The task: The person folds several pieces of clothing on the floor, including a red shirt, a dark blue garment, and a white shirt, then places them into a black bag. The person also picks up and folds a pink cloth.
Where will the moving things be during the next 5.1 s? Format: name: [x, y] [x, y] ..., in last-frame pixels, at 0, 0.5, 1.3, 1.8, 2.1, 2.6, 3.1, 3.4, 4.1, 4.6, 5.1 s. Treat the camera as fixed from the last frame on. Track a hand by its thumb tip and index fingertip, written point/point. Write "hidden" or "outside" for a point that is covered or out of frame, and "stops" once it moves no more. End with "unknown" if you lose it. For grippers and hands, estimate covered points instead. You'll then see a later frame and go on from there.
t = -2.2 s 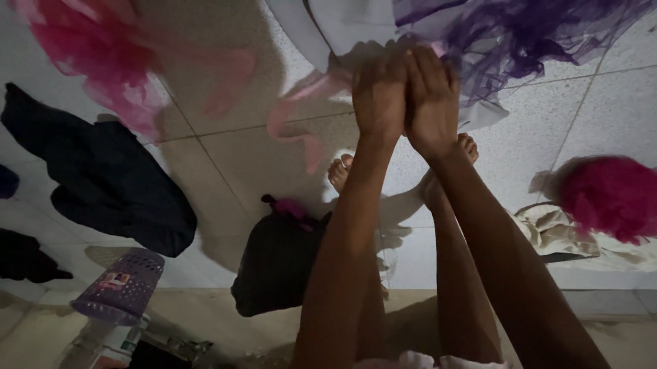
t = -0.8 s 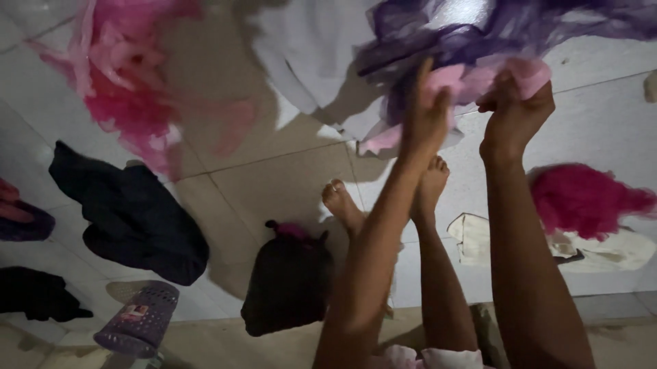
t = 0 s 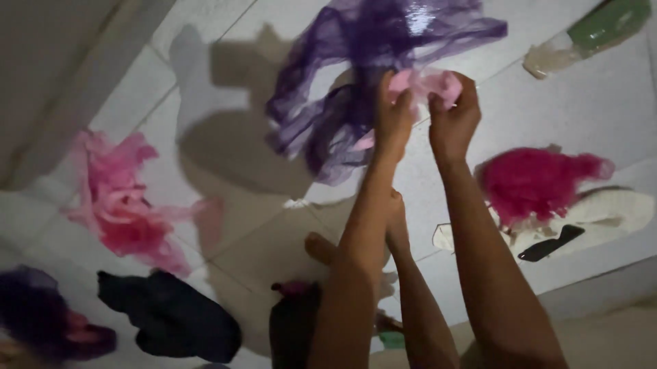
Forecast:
light pink cloth: [423, 88] [576, 72] stops
white shirt: [231, 128] [231, 128] [231, 128] [231, 128] [231, 128] [300, 102] [293, 135] [317, 148] [381, 181] [529, 289] hidden
left hand: [411, 90]/[394, 72] [399, 91]/[385, 57] [382, 100]/[357, 70] [356, 115]/[330, 82] [358, 117]/[344, 78] [368, 134]/[357, 122] [392, 169]/[380, 164] [403, 182]/[391, 179] [413, 191]/[392, 180] [431, 205]/[421, 189] [447, 234]/[425, 205]
right hand: [434, 96]/[447, 74] [428, 103]/[451, 66] [399, 91]/[400, 55] [370, 112]/[363, 77] [369, 122]/[362, 86] [374, 130]/[362, 92] [390, 148]/[379, 124] [407, 160]/[385, 130] [427, 196]/[407, 168] [496, 246]/[455, 211] [505, 301]/[515, 207]

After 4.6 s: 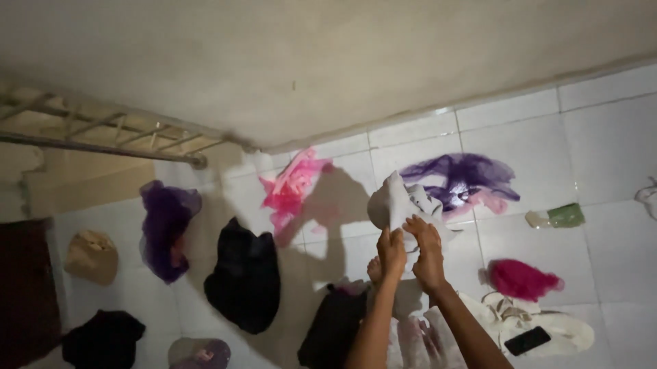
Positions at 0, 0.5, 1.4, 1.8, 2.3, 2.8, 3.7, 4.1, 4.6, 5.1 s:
white shirt: [402, 205] [414, 246] [406, 295] [390, 290] [453, 296] [521, 332] [515, 350] outside outside outside
left hand: [397, 230]/[396, 225] [399, 240]/[394, 228] [398, 225]/[388, 205] [402, 238]/[401, 217] [442, 226]/[428, 227] [482, 249]/[427, 216] [453, 235]/[462, 221] [460, 242]/[471, 236] [464, 252]/[470, 210] [472, 250]/[480, 230]
right hand: [419, 252]/[405, 226] [413, 271]/[425, 226] [436, 249]/[428, 214] [411, 225]/[415, 216] [457, 232]/[460, 226] [511, 234]/[514, 230] [502, 230]/[499, 227] [512, 239]/[508, 236] [531, 256]/[531, 254] [535, 251]/[530, 245]

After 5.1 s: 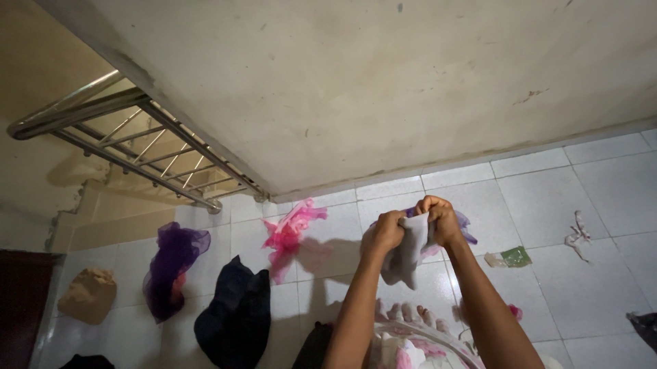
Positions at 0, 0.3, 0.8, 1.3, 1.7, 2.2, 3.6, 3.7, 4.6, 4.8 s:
left hand: [401, 223]/[406, 214] [398, 225]/[408, 213] [391, 216]/[402, 211] [389, 211]/[399, 203] [386, 206]/[396, 204] [380, 212]/[391, 213] [416, 241]/[411, 237] [416, 241]/[409, 240] [407, 229]/[407, 230] [405, 222]/[405, 219]
right hand: [433, 219]/[429, 214] [431, 222]/[421, 210] [418, 234]/[406, 217] [404, 248]/[399, 224] [400, 232]/[400, 218] [403, 220]/[404, 215] [416, 214]/[403, 218] [415, 216]/[429, 216] [429, 247]/[406, 208] [406, 239]/[429, 205]

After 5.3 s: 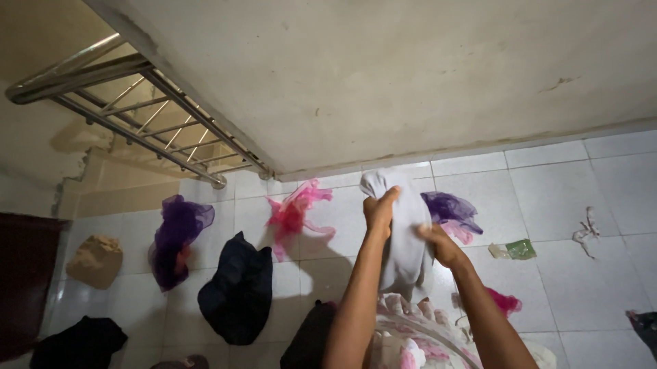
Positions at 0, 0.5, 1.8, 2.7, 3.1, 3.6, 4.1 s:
white shirt: [404, 231] [404, 237] [416, 233] [414, 235] [410, 224] [407, 220] [401, 211]
left hand: [397, 189]/[394, 199] [390, 197]/[369, 203] [421, 225]/[414, 200] [415, 214]/[405, 201] [408, 202]/[398, 191] [405, 199]/[390, 191] [399, 200]/[378, 190]
right hand: [420, 230]/[410, 224] [407, 237]/[402, 221] [449, 184]/[433, 183] [426, 201]/[421, 203] [409, 215]/[421, 199] [409, 219]/[424, 197] [407, 218]/[439, 205]

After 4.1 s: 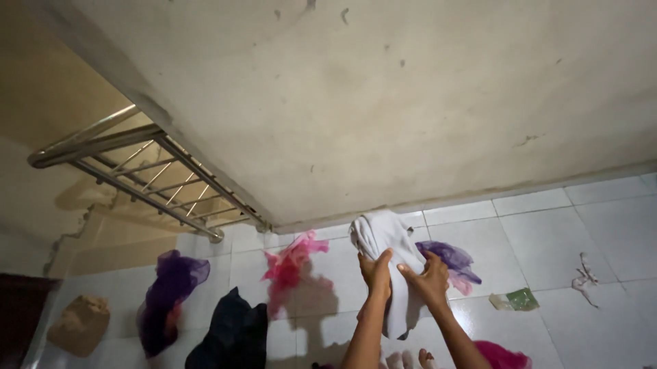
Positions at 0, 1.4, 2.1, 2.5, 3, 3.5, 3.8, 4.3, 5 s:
white shirt: [393, 261] [401, 247] [409, 279] [407, 262] [411, 252] [478, 272] [527, 310] outside outside
left hand: [390, 251]/[369, 242] [394, 253]/[352, 262] [407, 282]/[394, 228] [400, 252]/[389, 231] [408, 245]/[408, 238] [472, 263]/[469, 261] [534, 296]/[533, 292] [648, 359]/[636, 351] outside
right hand: [399, 269]/[428, 254] [411, 250]/[425, 237] [413, 263]/[405, 233] [432, 229]/[427, 216] [420, 245]/[419, 245] [494, 268]/[491, 265] [555, 308]/[547, 306] outside outside

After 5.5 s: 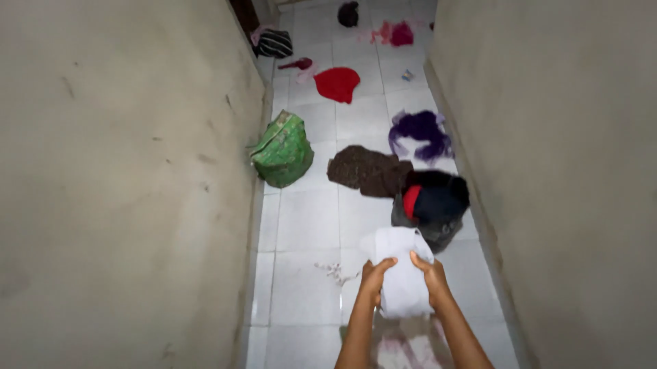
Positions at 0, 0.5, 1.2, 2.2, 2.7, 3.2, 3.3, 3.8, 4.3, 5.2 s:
white shirt: [400, 270] [437, 224] [427, 184] [438, 203] [434, 209] [428, 205] [429, 203] [428, 199] [430, 213] [430, 222]
left hand: [395, 260]/[392, 254] [432, 213]/[425, 211] [424, 175]/[419, 176] [437, 197]/[426, 205] [432, 202]/[432, 208] [424, 204]/[422, 205] [426, 201]/[415, 195] [431, 201]/[426, 190] [427, 208]/[425, 198] [427, 220]/[426, 215]
right hand: [412, 253]/[407, 253] [446, 205]/[440, 208] [437, 169]/[435, 173] [447, 193]/[446, 202] [442, 203]/[441, 210] [435, 201]/[435, 210] [435, 201]/[436, 207] [435, 199]/[436, 209] [432, 215]/[439, 216] [431, 209]/[441, 207]

